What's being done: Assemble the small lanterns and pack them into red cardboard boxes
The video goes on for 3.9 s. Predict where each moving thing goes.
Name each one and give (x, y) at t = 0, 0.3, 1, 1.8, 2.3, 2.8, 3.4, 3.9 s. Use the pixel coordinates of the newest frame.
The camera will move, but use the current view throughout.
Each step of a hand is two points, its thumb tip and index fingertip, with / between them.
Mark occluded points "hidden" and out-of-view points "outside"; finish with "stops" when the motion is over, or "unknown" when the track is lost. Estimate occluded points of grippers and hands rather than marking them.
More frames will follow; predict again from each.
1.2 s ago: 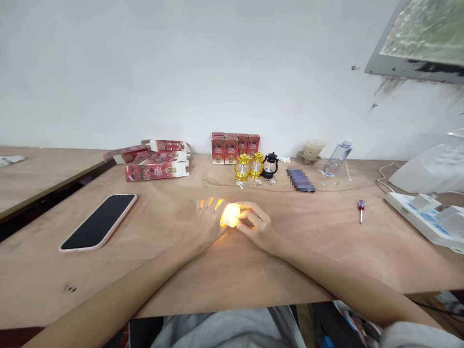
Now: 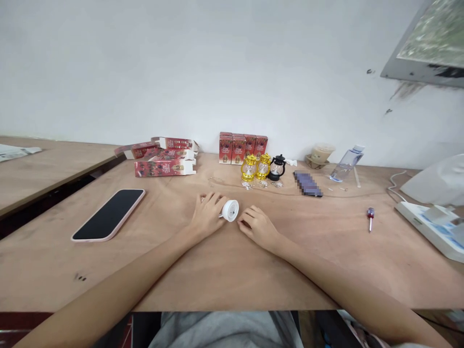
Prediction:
white mini lantern: (229, 211) (229, 210) (234, 214) (231, 209) (221, 196) (193, 182) (200, 185) (219, 197)
left hand: (224, 212)/(228, 203) (225, 213)/(229, 204) (235, 216)/(236, 206) (231, 213)/(231, 205) (225, 201)/(219, 185) (181, 173)/(187, 177) (190, 183)/(192, 182) (208, 190)/(207, 192)
right hand: (240, 221)/(240, 226) (244, 223)/(244, 228) (246, 230)/(243, 233) (240, 229)/(230, 222) (242, 225)/(242, 201) (220, 187)/(213, 176) (222, 187)/(217, 187) (250, 201)/(247, 204)

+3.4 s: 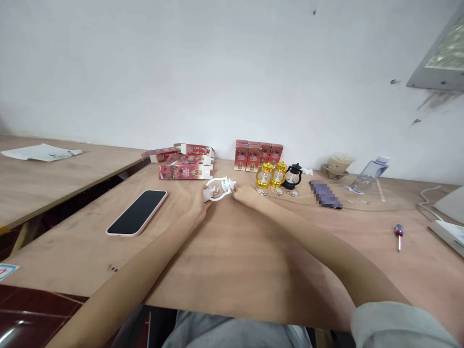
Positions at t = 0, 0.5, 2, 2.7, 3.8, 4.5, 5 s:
white mini lantern: (218, 189) (237, 202) (245, 211) (246, 210) (259, 201) (295, 206) (305, 206)
red cardboard box: (184, 172) (184, 172) (184, 172) (184, 172) (184, 172) (185, 172) (220, 178)
left hand: (209, 187)/(211, 186) (226, 195)/(224, 197) (234, 200)/(237, 206) (234, 200)/(233, 204) (251, 206)/(245, 204) (204, 177)/(202, 162) (215, 193)/(220, 170)
right hand: (237, 193)/(232, 193) (267, 208)/(263, 211) (266, 210)/(264, 215) (267, 211)/(265, 217) (267, 215)/(270, 195) (285, 203)/(290, 195) (297, 221)/(317, 202)

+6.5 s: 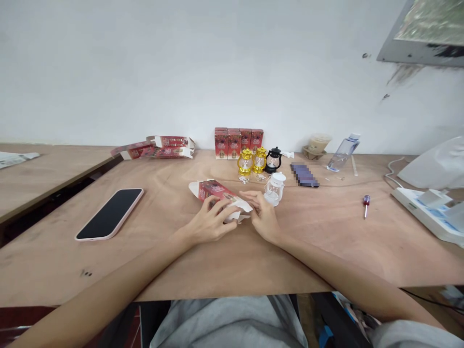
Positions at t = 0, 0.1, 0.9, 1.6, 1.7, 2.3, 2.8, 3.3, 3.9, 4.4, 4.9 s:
red cardboard box: (220, 198) (221, 197) (228, 192) (230, 196) (228, 194) (215, 204) (214, 208) (213, 209) (220, 204) (228, 200) (229, 198)
left hand: (231, 219)/(233, 222) (230, 217)/(233, 220) (223, 214)/(226, 211) (235, 215)/(238, 200) (234, 215)/(241, 207) (226, 218)/(231, 211) (232, 223)/(236, 207) (233, 224)/(233, 209) (233, 230)/(233, 220) (233, 227)/(240, 213) (233, 218)/(235, 193)
right hand: (249, 206)/(243, 197) (249, 203)/(248, 197) (245, 210)/(238, 213) (247, 208)/(257, 201) (246, 209)/(258, 197) (243, 213)/(236, 200) (240, 215)/(238, 205) (240, 214)/(240, 207) (238, 224)/(235, 197) (238, 217)/(239, 197) (239, 214)/(239, 195)

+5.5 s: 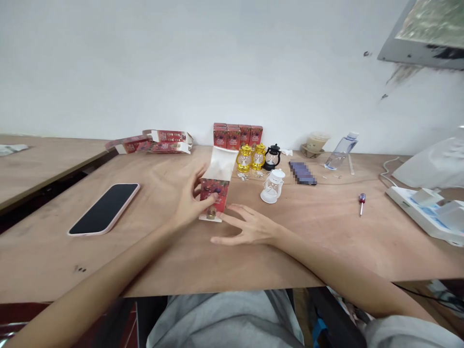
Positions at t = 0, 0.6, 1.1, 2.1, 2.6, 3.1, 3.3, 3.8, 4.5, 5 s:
white mini lantern: (273, 187) (269, 187) (220, 174) (213, 171) (222, 174) (223, 185) (226, 190) hidden hidden hidden
red cardboard box: (214, 196) (221, 197) (221, 207) (221, 201) (223, 201) (223, 201) (226, 199) (229, 214) (227, 211) (249, 193)
left hand: (218, 195)/(207, 165) (223, 200)/(200, 175) (223, 199)/(208, 177) (224, 201)/(207, 180) (226, 201)/(211, 172) (226, 203)/(202, 165) (227, 209)/(214, 172) (229, 216)/(229, 194) (227, 216)/(217, 179) (227, 220)/(232, 201)
right hand: (232, 230)/(215, 238) (260, 189)/(274, 167) (221, 172)/(234, 133) (216, 178)/(209, 156) (224, 185)/(223, 163) (225, 185)/(224, 187) (243, 159)/(233, 158) (225, 187)/(220, 169) (232, 217)/(220, 200) (258, 189)/(240, 157)

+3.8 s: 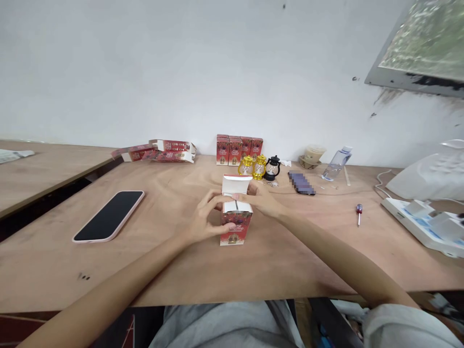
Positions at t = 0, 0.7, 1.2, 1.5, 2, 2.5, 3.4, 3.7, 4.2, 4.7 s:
red cardboard box: (235, 222) (233, 219) (254, 201) (287, 111) (265, 147) stops
gold mini lantern: (246, 167) (246, 167) (246, 167) (246, 167) (246, 167) (246, 167) (216, 164) (210, 173) (213, 169) (213, 169)
left hand: (234, 224)/(235, 203) (232, 224)/(223, 188) (230, 228)/(235, 209) (231, 230)/(235, 213) (226, 233)/(235, 210) (226, 229)/(235, 210) (226, 196)/(224, 187) (223, 190)/(217, 184) (222, 193)/(217, 189) (223, 193)/(219, 189)
right hand: (232, 196)/(226, 178) (238, 225)/(226, 208) (262, 198)/(245, 168) (292, 115)/(297, 97) (265, 147)/(268, 139) (263, 136)/(265, 133) (231, 184)/(228, 185) (244, 188)/(239, 180) (243, 193)/(235, 189) (245, 197)/(232, 192)

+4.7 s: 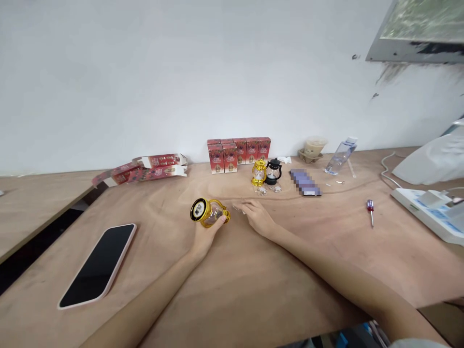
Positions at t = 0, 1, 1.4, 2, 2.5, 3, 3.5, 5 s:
gold mini lantern: (209, 213) (223, 215) (226, 219) stops
left hand: (224, 215)/(218, 208) (229, 225)/(224, 207) (229, 227)/(227, 210) (229, 230)/(234, 215) stops
right hand: (248, 211)/(233, 207) (248, 215)/(241, 212) (247, 214)/(242, 213) (241, 228)/(234, 231) (243, 229)/(234, 232) (253, 213)/(245, 209) (255, 213)/(246, 213) (249, 211)/(244, 209)

